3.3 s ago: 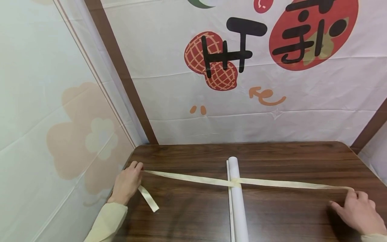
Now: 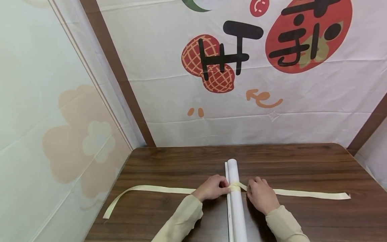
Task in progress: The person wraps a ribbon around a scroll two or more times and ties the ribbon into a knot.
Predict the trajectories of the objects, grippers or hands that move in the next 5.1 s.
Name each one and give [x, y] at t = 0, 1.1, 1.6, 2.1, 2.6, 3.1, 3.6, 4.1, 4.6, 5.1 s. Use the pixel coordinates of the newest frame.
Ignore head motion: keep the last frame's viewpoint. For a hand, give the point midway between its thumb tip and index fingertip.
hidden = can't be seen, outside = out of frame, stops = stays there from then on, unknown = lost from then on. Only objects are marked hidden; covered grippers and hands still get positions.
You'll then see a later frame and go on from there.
right hand: [241, 192] [228, 182] [227, 179] [224, 183] [225, 183] [225, 182] [226, 184] [225, 184] [228, 183] [232, 183]

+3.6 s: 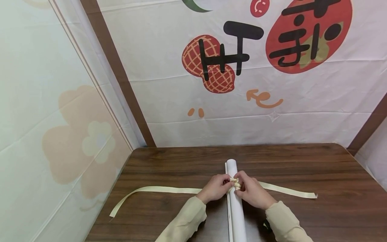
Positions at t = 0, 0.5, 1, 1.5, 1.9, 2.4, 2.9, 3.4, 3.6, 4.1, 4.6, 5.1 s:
left hand: [225, 185] [224, 185] [222, 185] [221, 186] [221, 186] [214, 190] [212, 188] [205, 187] [202, 187] [196, 186] [189, 186] [187, 186]
right hand: [226, 185] [226, 184] [229, 184] [233, 183] [234, 181] [238, 184] [243, 184] [251, 184] [254, 185] [261, 184] [259, 185] [257, 180]

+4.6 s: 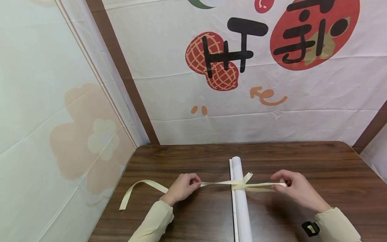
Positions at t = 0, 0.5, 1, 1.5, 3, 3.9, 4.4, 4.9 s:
left hand: [192, 184] [191, 183] [186, 184] [182, 185] [214, 189] [223, 192] [222, 185] [223, 183]
right hand: [263, 182] [261, 178] [269, 181] [273, 185] [280, 193] [265, 193] [253, 190] [231, 184]

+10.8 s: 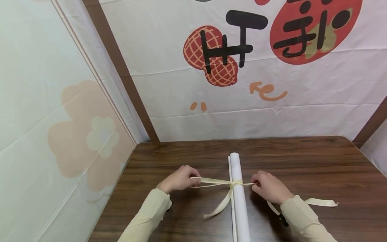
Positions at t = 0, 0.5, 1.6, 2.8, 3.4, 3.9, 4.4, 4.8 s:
left hand: [192, 182] [178, 180] [155, 185] [137, 191] [127, 195] [116, 203] [128, 198] [177, 181]
right hand: [246, 186] [252, 187] [261, 186] [271, 189] [273, 191] [273, 193] [265, 191] [248, 186]

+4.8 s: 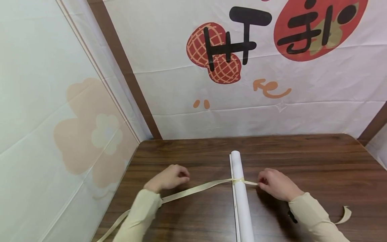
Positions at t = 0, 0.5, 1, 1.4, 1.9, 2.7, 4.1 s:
left hand: [181, 178] [215, 184] [218, 196] [223, 190] [228, 180] [227, 175] [230, 174]
right hand: [251, 184] [245, 185] [245, 186] [245, 186] [244, 186] [248, 183] [228, 172]

